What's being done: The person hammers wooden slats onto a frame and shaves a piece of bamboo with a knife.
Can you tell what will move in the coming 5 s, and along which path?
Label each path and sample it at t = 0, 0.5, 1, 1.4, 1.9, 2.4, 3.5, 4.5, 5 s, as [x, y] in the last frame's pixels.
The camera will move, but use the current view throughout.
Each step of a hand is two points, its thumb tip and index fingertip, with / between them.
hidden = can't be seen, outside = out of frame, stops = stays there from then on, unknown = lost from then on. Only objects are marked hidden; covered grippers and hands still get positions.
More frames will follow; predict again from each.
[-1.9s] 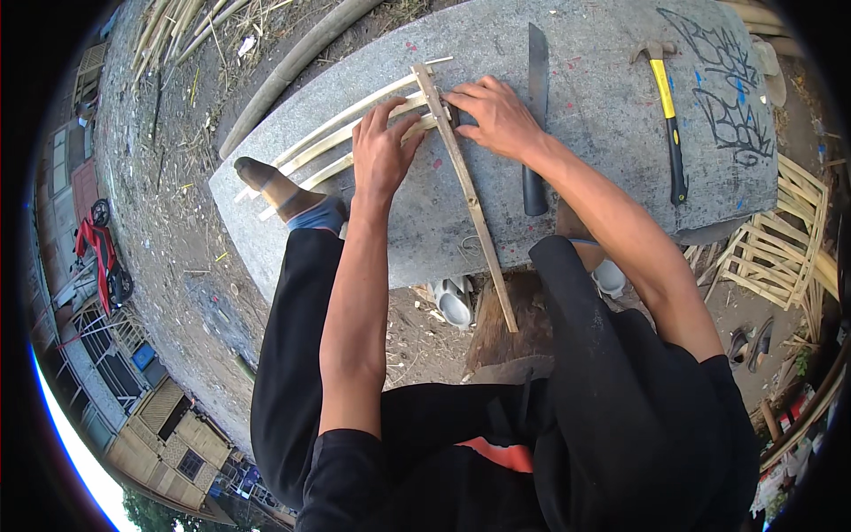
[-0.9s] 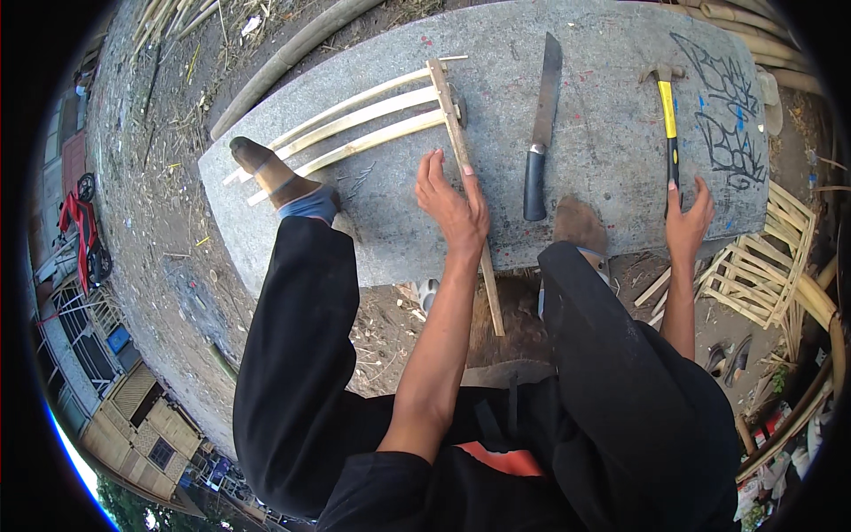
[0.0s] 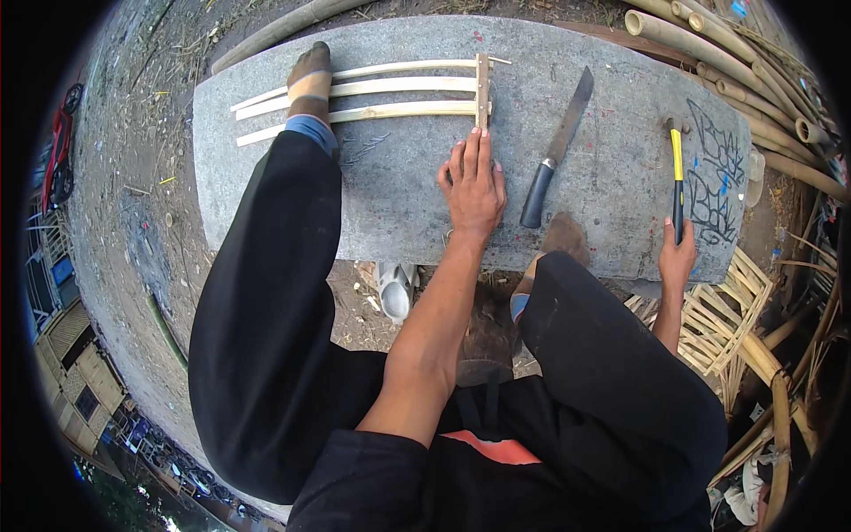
claw hammer with yellow and black handle: [678, 173] [610, 144] [548, 144] [555, 139] [559, 139] [574, 145] [643, 277] [629, 265] [571, 168]
left hand: [495, 169]/[482, 133] [495, 169]/[484, 135] [496, 169]/[479, 142] [495, 171]/[478, 149] [498, 168]/[474, 147] [498, 169]/[471, 146] [490, 158]/[459, 137] [497, 164]/[468, 141] [499, 165]/[469, 140]
right hand: [668, 218]/[678, 222] [618, 210]/[612, 190] [576, 189]/[582, 177] [582, 183]/[586, 170] [577, 183]/[583, 173] [587, 192]/[592, 189] [618, 298]/[620, 298] [608, 276]/[611, 272] [585, 212]/[586, 199]

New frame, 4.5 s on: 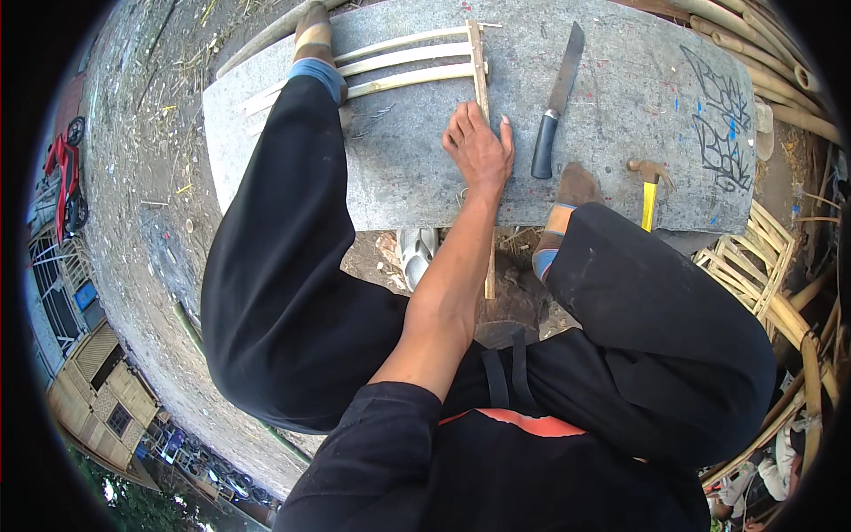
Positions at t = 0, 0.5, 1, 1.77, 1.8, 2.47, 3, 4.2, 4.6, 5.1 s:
claw hammer with yellow and black handle: [648, 215] [574, 115] [549, 94] [559, 68] [562, 69] [550, 96] [574, 84] [562, 88] [579, 105] [549, 92]
right hand: [628, 229]/[631, 226] [593, 158]/[594, 146] [577, 131]/[580, 122] [587, 113]/[593, 107] [588, 114]/[593, 109] [583, 125]/[592, 122] stops

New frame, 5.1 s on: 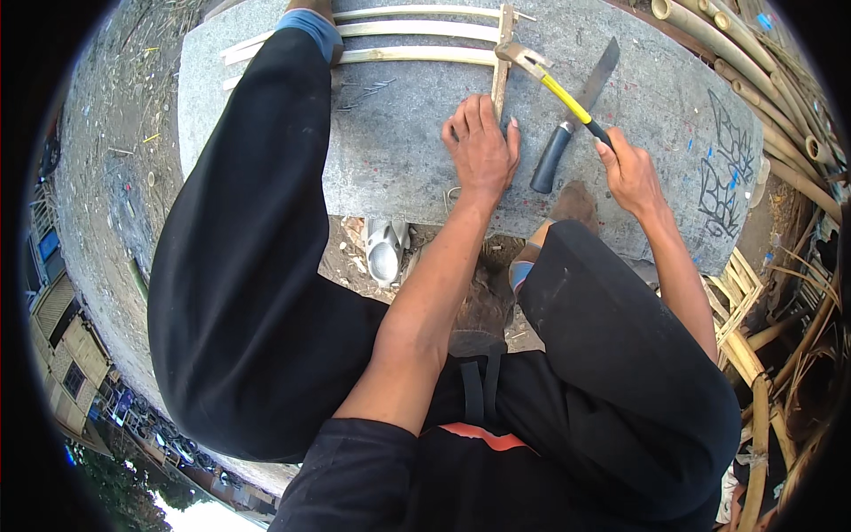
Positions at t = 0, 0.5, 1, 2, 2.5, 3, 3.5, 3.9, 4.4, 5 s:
claw hammer with yellow and black handle: [569, 102] [608, 136] [637, 242] [587, 183] [592, 183] [584, 171] [528, 115] [542, 119] [555, 113] [538, 116]
bamboo frame with three slats: [499, 61] [495, 60] [485, 50] [469, 50] [454, 25] [470, 72] [467, 77] stops
left hand: [513, 126]/[488, 97] [497, 124]/[483, 97] [491, 107]/[475, 84] [468, 110]/[454, 83] [448, 100]/[431, 62] [457, 134]/[454, 100] [454, 140]/[450, 107] stops
right hand: [599, 143]/[606, 142] [615, 181]/[614, 181] [620, 266]/[618, 269] [585, 226]/[588, 229] [584, 222]/[586, 229] [584, 215]/[590, 219] [561, 159]/[567, 153] [568, 156]/[574, 153] [575, 150]/[581, 148] [566, 149]/[576, 147]

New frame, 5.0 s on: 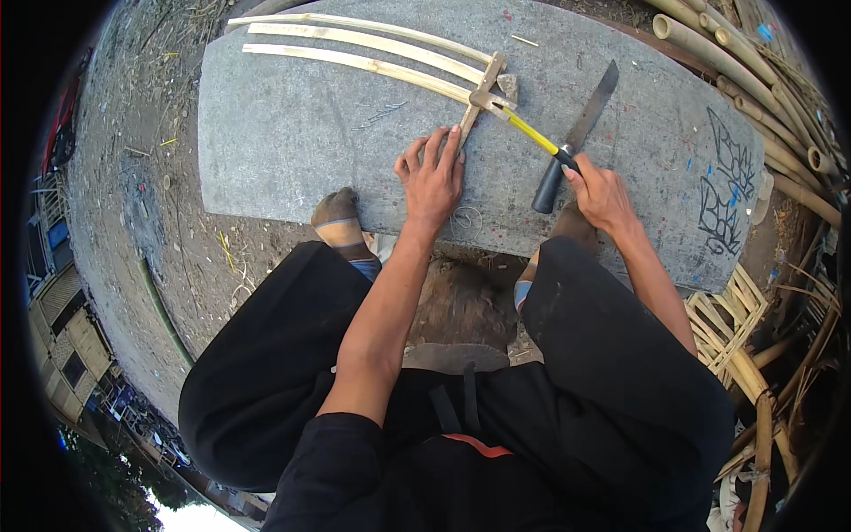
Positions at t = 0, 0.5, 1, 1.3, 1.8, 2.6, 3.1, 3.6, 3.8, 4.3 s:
claw hammer with yellow and black handle: [541, 140] [569, 136] [603, 145] [594, 156] [580, 136] [612, 179] [610, 188] [566, 138] [589, 119] [605, 125]
bamboo frame with three slats: [473, 102] [472, 102] [505, 76] [521, 84] [520, 83] [509, 76] [513, 80] stops
left hand: [459, 160]/[457, 130] [457, 162]/[446, 141] [496, 140]/[487, 119] [509, 147]/[499, 123] [509, 148]/[507, 112] [500, 137]/[496, 103] [504, 142]/[499, 108] stops
right hand: [567, 171]/[578, 169] [586, 175]/[591, 178] [607, 186]/[600, 194] [599, 196]/[596, 204] [598, 177]/[601, 179] [612, 223]/[606, 229] [608, 229]/[603, 238] [586, 176]/[592, 183] [605, 167]/[607, 170] [610, 168]/[614, 168]

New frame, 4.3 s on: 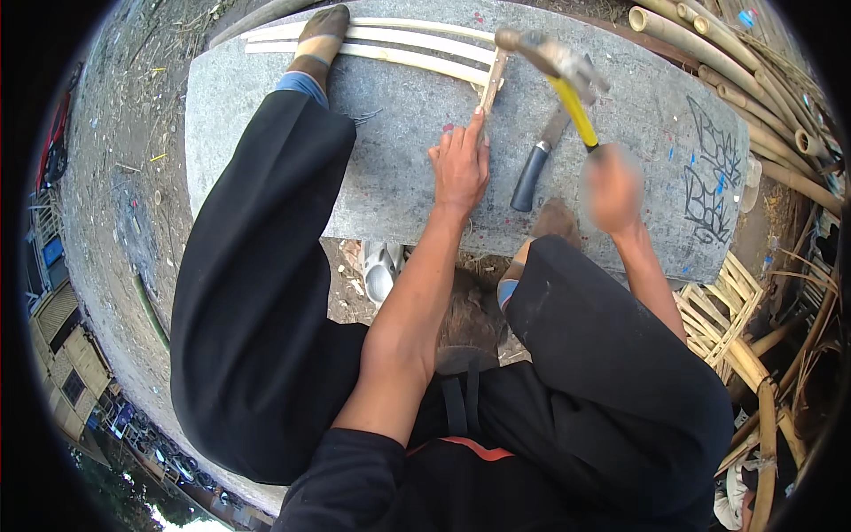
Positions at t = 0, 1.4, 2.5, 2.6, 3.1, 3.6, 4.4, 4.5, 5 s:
claw hammer with yellow and black handle: [581, 120] [571, 132] [551, 100] [562, 93] [588, 140] [593, 129] [712, 144] [706, 166] [639, 105]
bamboo frame with three slats: [489, 82] [490, 83] [495, 85] [495, 88] [486, 80] [288, 9] outside outside outside
left hand: [485, 144]/[479, 111] [485, 146]/[477, 121] [488, 148]/[480, 121] [489, 149]/[480, 122] [482, 142]/[469, 115] [362, 98]/[327, 64] [427, 141]/[420, 63] [448, 145]/[449, 68] [483, 166]/[486, 90]
right hand: [588, 162]/[593, 162] [578, 162]/[585, 166] [581, 136]/[590, 136] [578, 128]/[588, 132] [590, 168]/[571, 178] [593, 171]/[567, 183] [691, 226]/[656, 206] [675, 230]/[651, 202] [638, 198]/[616, 188]

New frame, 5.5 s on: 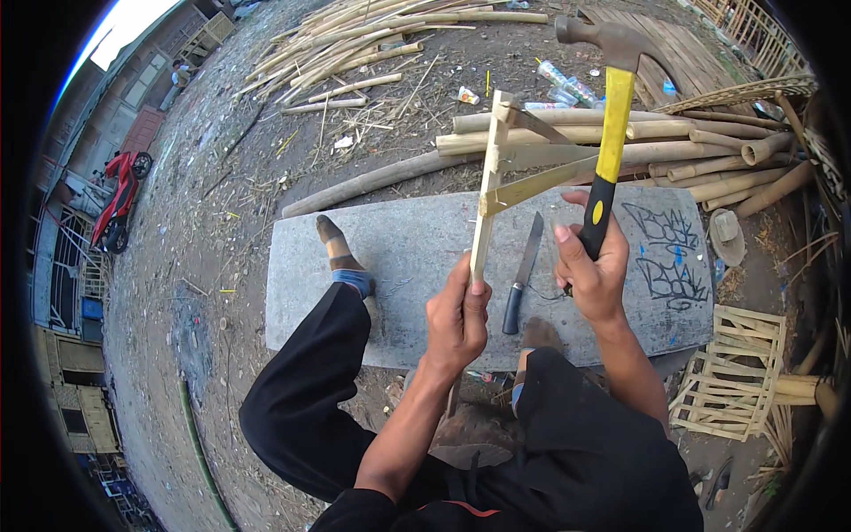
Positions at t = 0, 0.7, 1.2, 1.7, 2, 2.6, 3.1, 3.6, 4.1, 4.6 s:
claw hammer with yellow and black handle: [609, 160] [752, 140] [748, 150] [727, 154] [706, 154] [590, 164] [529, 165] [562, 182] [550, 191] [487, 136]
bamboo frame with three slats: [489, 203] [572, 223] [586, 199] [581, 203] [439, 188] [341, 138] [394, 126] [319, 109] [314, 158] [314, 137]
left hand: [476, 281]/[477, 247] [465, 288]/[492, 242] [420, 300]/[481, 223] [404, 306]/[450, 221] [310, 276]/[333, 215] [274, 225]/[287, 191] [320, 215]/[335, 192] [238, 193]/[260, 158] [249, 199]/[257, 178] [252, 181]/[256, 159]
right hand: [559, 227]/[565, 200] [654, 194]/[662, 166] [647, 185]/[662, 174] [638, 204]/[652, 185] [614, 224]/[627, 195] [535, 234]/[557, 224] [467, 218]/[497, 213] [503, 222]/[528, 220] [500, 235]/[521, 232] [434, 198]/[465, 181]

